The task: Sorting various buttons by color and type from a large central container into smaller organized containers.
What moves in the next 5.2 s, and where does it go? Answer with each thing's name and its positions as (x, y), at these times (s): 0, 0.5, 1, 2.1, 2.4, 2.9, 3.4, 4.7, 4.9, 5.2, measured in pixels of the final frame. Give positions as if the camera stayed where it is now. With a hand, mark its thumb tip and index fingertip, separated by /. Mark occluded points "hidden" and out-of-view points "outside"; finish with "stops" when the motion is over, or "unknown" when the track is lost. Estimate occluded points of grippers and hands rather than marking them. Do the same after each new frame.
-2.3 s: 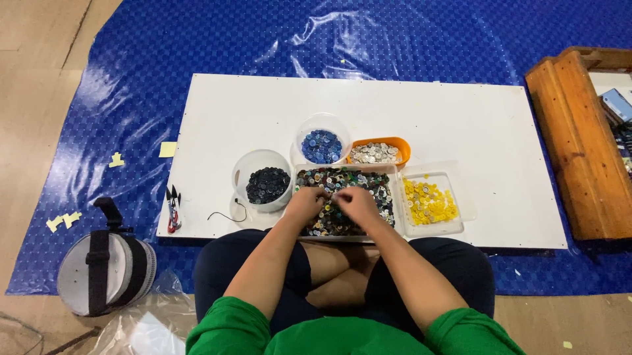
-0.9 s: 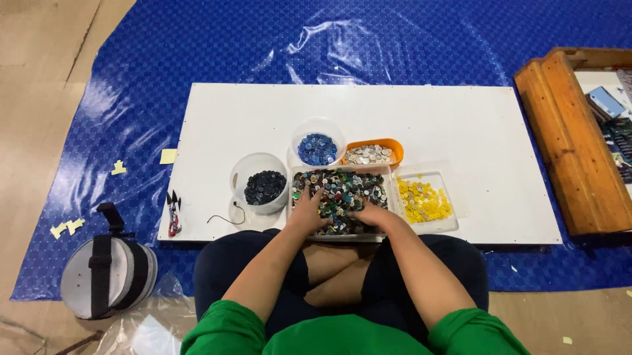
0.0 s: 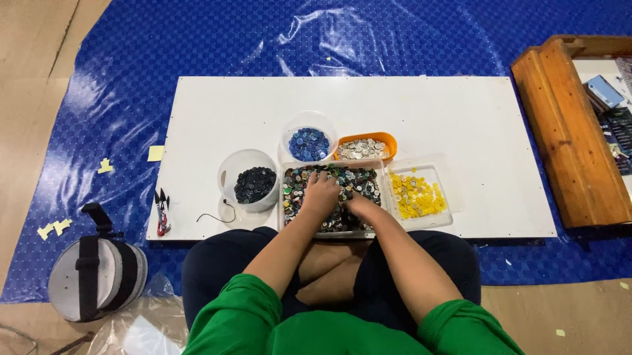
small blue button: hidden hidden (316, 178) (310, 144) hidden hidden hidden hidden hidden hidden
left hand: (336, 190)/(334, 191) (321, 180)/(321, 183) (313, 178)/(313, 179) (315, 150)/(306, 143) (321, 181)/(317, 176) (317, 223)/(312, 194) (311, 205)/(312, 199) (313, 204)/(312, 194) (313, 204)/(312, 194) (324, 220)/(319, 190)
right hand: (340, 202)/(350, 194) (339, 202)/(351, 195) (340, 202)/(350, 194) (341, 204)/(352, 197) (334, 205)/(352, 198) (337, 184)/(347, 185) (342, 176)/(346, 176) (344, 191)/(340, 187) (353, 184)/(353, 182) (337, 191)/(347, 176)

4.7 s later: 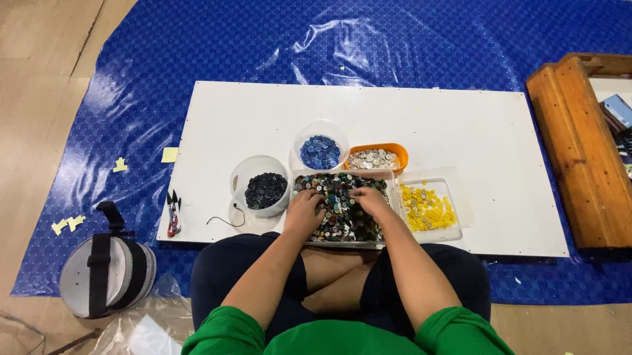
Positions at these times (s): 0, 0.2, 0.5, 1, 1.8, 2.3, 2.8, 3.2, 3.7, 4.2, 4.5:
small blue button: hidden hidden hidden hidden hidden (343, 201) (335, 163) hidden hidden hidden hidden
left hand: (324, 209)/(323, 199) (324, 209)/(323, 199) (335, 225)/(330, 195) (328, 220)/(328, 198) (325, 217)/(327, 201) (325, 209)/(325, 206) (333, 222)/(328, 192) (329, 217)/(329, 203) (327, 217)/(328, 202) stops
right hand: (356, 198)/(351, 193) (364, 191)/(364, 189) (349, 197)/(359, 182) (345, 197)/(341, 188) (342, 196)/(342, 197) (342, 194)/(342, 194) (343, 155)/(345, 148) (347, 197)/(341, 194) (343, 203)/(342, 199) (346, 195)/(344, 199) (348, 188)/(348, 187)

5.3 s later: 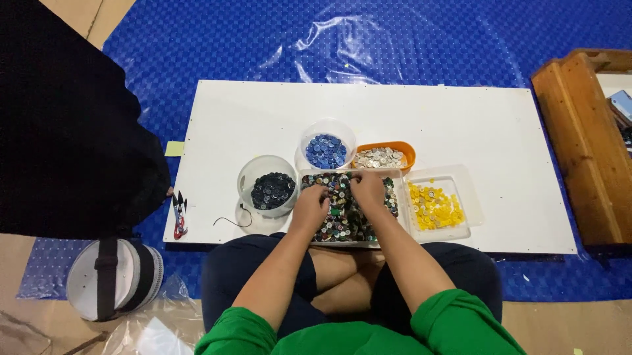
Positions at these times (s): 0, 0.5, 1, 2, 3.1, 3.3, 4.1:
left hand: (328, 197)/(328, 189) (322, 197)/(324, 182) (316, 198)/(322, 192) (319, 200)/(324, 197) (329, 191)/(329, 187) (334, 183)/(334, 184) (329, 184)/(338, 181)
right hand: (354, 180)/(354, 177) (332, 211)/(332, 197) (353, 203)/(349, 197) (334, 184)/(335, 184) (356, 173)/(361, 172) (367, 189)/(364, 191) (363, 191)/(363, 200)

